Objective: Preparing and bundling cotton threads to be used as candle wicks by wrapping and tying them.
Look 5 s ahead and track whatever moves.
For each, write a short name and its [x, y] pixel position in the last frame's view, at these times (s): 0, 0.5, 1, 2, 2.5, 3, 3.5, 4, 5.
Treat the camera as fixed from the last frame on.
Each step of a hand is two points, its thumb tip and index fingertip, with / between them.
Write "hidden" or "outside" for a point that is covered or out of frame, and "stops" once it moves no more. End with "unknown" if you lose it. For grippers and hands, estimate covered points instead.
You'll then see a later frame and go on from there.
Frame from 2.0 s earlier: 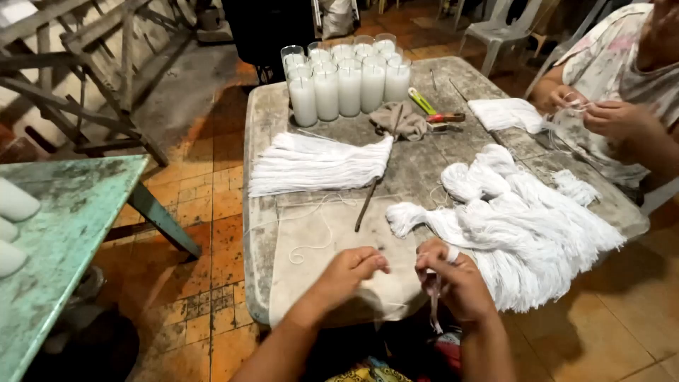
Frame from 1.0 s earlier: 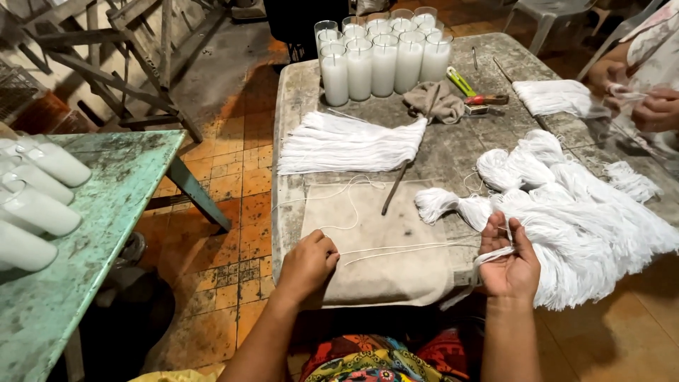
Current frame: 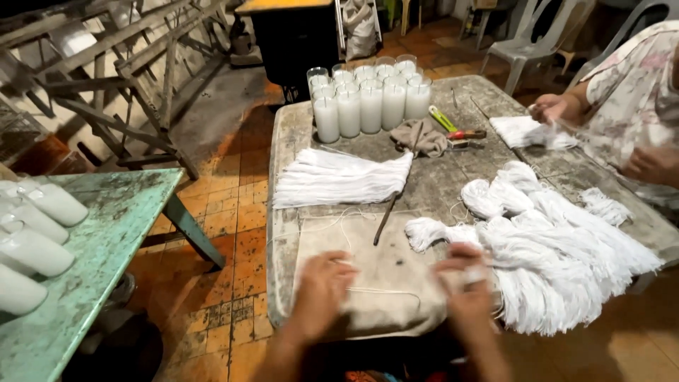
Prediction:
bunch of knotted white wicks: [472, 276] [425, 291] [395, 307] [424, 301] [424, 287] [393, 309] [555, 302] [406, 278] [473, 276]
white cotton thread: [342, 231] [342, 231] [342, 231] [342, 231] [342, 231] [342, 231] [336, 239] [349, 254] [407, 274]
left hand: [343, 267]/[350, 255] [389, 289]/[391, 286] [397, 309]/[398, 304] [383, 290]/[381, 284] [386, 284]/[383, 286] [387, 281]/[389, 282] [318, 257]/[321, 257] [346, 265]/[350, 271] [375, 282]/[377, 275]
right hand: [434, 273]/[438, 267] [395, 287]/[392, 286] [387, 284]/[380, 288] [394, 283]/[396, 276] [392, 280]/[395, 284] [371, 342]/[372, 333] [564, 265]/[590, 252] [382, 285]/[382, 252] [446, 270]/[444, 270]

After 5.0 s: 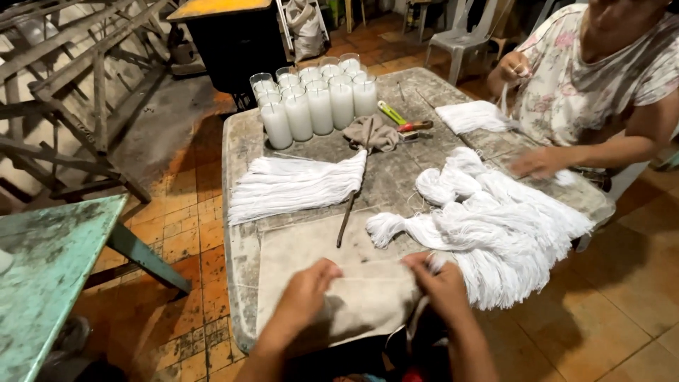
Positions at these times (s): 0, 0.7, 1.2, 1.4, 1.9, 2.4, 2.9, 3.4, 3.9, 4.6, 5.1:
bunch of knotted white wicks: [435, 265] [459, 262] [461, 260] [458, 278] [461, 275] [461, 272] [475, 214] [381, 254] [365, 280] [382, 256] [386, 260]
white cotton thread: [369, 276] [372, 277] [382, 276] [380, 272] [368, 270] [370, 270] [357, 256] [347, 263] [342, 270] [347, 255] [348, 257]
left hand: [340, 288]/[342, 281] [304, 276]/[306, 272] [330, 279]/[330, 277] [317, 270]/[316, 271] [282, 268]/[280, 269] [290, 278]/[289, 282] [273, 281]/[271, 270] [356, 259]/[363, 249] [361, 270]/[364, 265] [345, 256]/[344, 254] [349, 259]/[349, 260]
right hand: [409, 264]/[407, 264] [443, 247]/[439, 249] [449, 245]/[441, 250] [459, 243]/[456, 254] [464, 240]/[461, 252] [467, 238]/[462, 251] [442, 208]/[446, 208] [357, 255]/[359, 254] [358, 260]/[352, 277] [358, 257]/[358, 260] [357, 260]/[355, 258]

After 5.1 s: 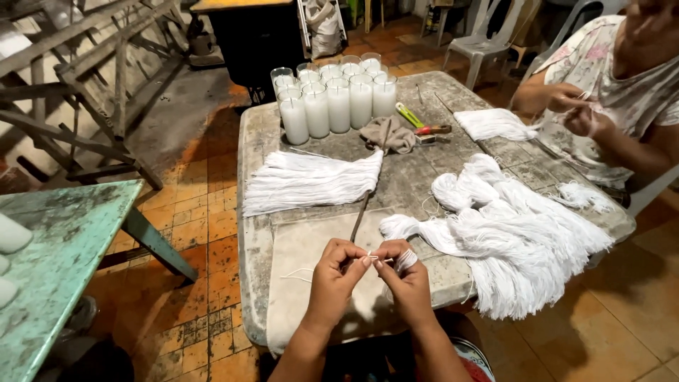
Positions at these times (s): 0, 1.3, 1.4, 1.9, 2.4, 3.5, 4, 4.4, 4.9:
bunch of knotted white wicks: [405, 261] [518, 262] [540, 270] [604, 288] [437, 235] [422, 234] [421, 236] [449, 244] [422, 262]
white cotton thread: [371, 256] [397, 283] [396, 283] hidden hidden hidden hidden hidden hidden
white cotton thread: hidden hidden hidden hidden hidden [378, 229] [326, 210] [356, 219] [347, 259]
left hand: [369, 258]/[369, 259] [312, 177]/[297, 168] [299, 172]/[285, 159] [354, 209]/[361, 204] [394, 234]/[392, 233] [372, 215]/[374, 217] [231, 191]/[243, 198] [327, 231]/[331, 214] [282, 240]/[286, 233]
right hand: [376, 260]/[374, 258] [506, 243]/[510, 225] [523, 247]/[545, 228] [603, 264]/[595, 243] [422, 233]/[416, 220] [408, 242]/[408, 214] [414, 248]/[408, 230] [420, 235]/[421, 234] [399, 264]/[397, 264]

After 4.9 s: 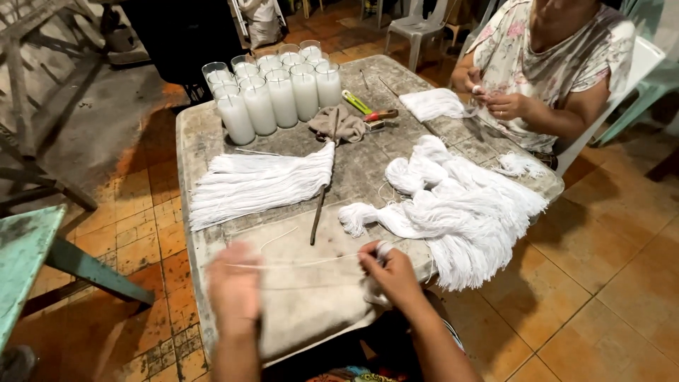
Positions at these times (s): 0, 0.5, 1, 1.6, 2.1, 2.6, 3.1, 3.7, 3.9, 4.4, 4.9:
bunch of knotted white wicks: [382, 253] [355, 271] [408, 275] [414, 268] [416, 264] [439, 252] [460, 246] [395, 276] [394, 276] [353, 297] [376, 272]
white cotton thread: [308, 261] [280, 261] [335, 265] [335, 267] [329, 270] [330, 271] [337, 259] [334, 286] stops
left hand: [235, 254]/[239, 245] [335, 273]/[344, 247] [267, 278]/[268, 287] [257, 269]/[259, 265] [250, 286]/[248, 284] [256, 290]/[251, 291] [241, 286]/[239, 282] [357, 275]/[361, 266] [351, 277]/[347, 275] [339, 275]/[342, 273] [341, 282]/[341, 282]
right hand: [360, 257]/[359, 258] [333, 279]/[326, 278] [417, 232]/[418, 235] [425, 228]/[424, 227] [424, 230]/[421, 228] [436, 229]/[438, 221] [435, 232]/[448, 221] [359, 274]/[367, 247] [358, 275]/[365, 251] [340, 275]/[342, 273] [353, 270]/[351, 274]

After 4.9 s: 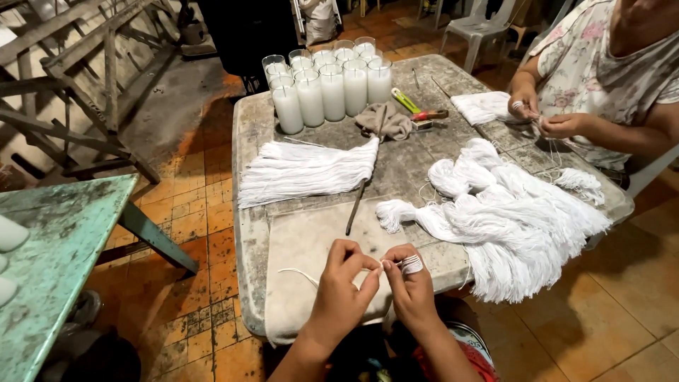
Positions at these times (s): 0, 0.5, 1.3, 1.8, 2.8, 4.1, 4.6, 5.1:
bunch of knotted white wicks: [411, 265] [417, 268] [460, 269] outside [425, 226] [423, 274] [425, 273] [428, 270]
white cotton thread: hidden hidden hidden hidden [301, 199] [348, 252] [364, 250] [353, 247]
left hand: [375, 270]/[375, 269] [380, 267]/[377, 272] [422, 308]/[420, 309] [390, 247]/[393, 250] [190, 185]/[203, 184] [277, 246]/[278, 240] [310, 251]/[307, 250] [278, 246]/[276, 244]
right hand: [388, 260]/[385, 264] [390, 261]/[389, 265] [449, 251]/[503, 207] outside/[667, 257] [415, 238]/[414, 222] [441, 235]/[439, 232] [447, 235]/[444, 233] [460, 238]/[459, 237]

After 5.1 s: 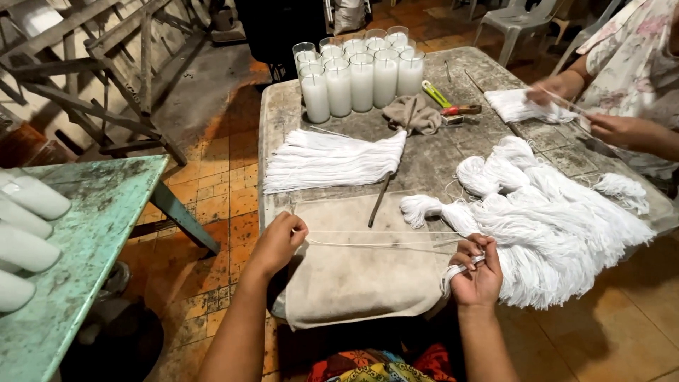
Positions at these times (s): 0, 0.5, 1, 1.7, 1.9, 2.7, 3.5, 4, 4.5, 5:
bunch of knotted white wicks: [455, 271] [457, 271] [480, 259] [448, 270] [450, 274] [437, 272] [448, 269] [451, 293] [570, 269] [467, 219]
white cotton thread: [380, 241] [382, 243] [389, 263] [382, 259] [383, 260] [390, 262] [403, 265] [420, 266] hidden hidden
left hand: [306, 234]/[303, 233] [311, 243]/[307, 241] [342, 240]/[353, 235] [407, 266]/[406, 268] [410, 268]/[411, 268] [400, 260]/[400, 258] [407, 264]/[406, 265] [417, 265]/[414, 265] [417, 227]/[412, 225] [412, 219]/[409, 221]
right hand: [492, 241]/[491, 239] [487, 241]/[486, 239] [446, 251]/[449, 250] [415, 265]/[415, 265] [415, 266]/[415, 267] [410, 265]/[407, 268] [426, 260]/[425, 267] [468, 275]/[472, 234] [520, 215]/[523, 201] [455, 206]/[453, 193]

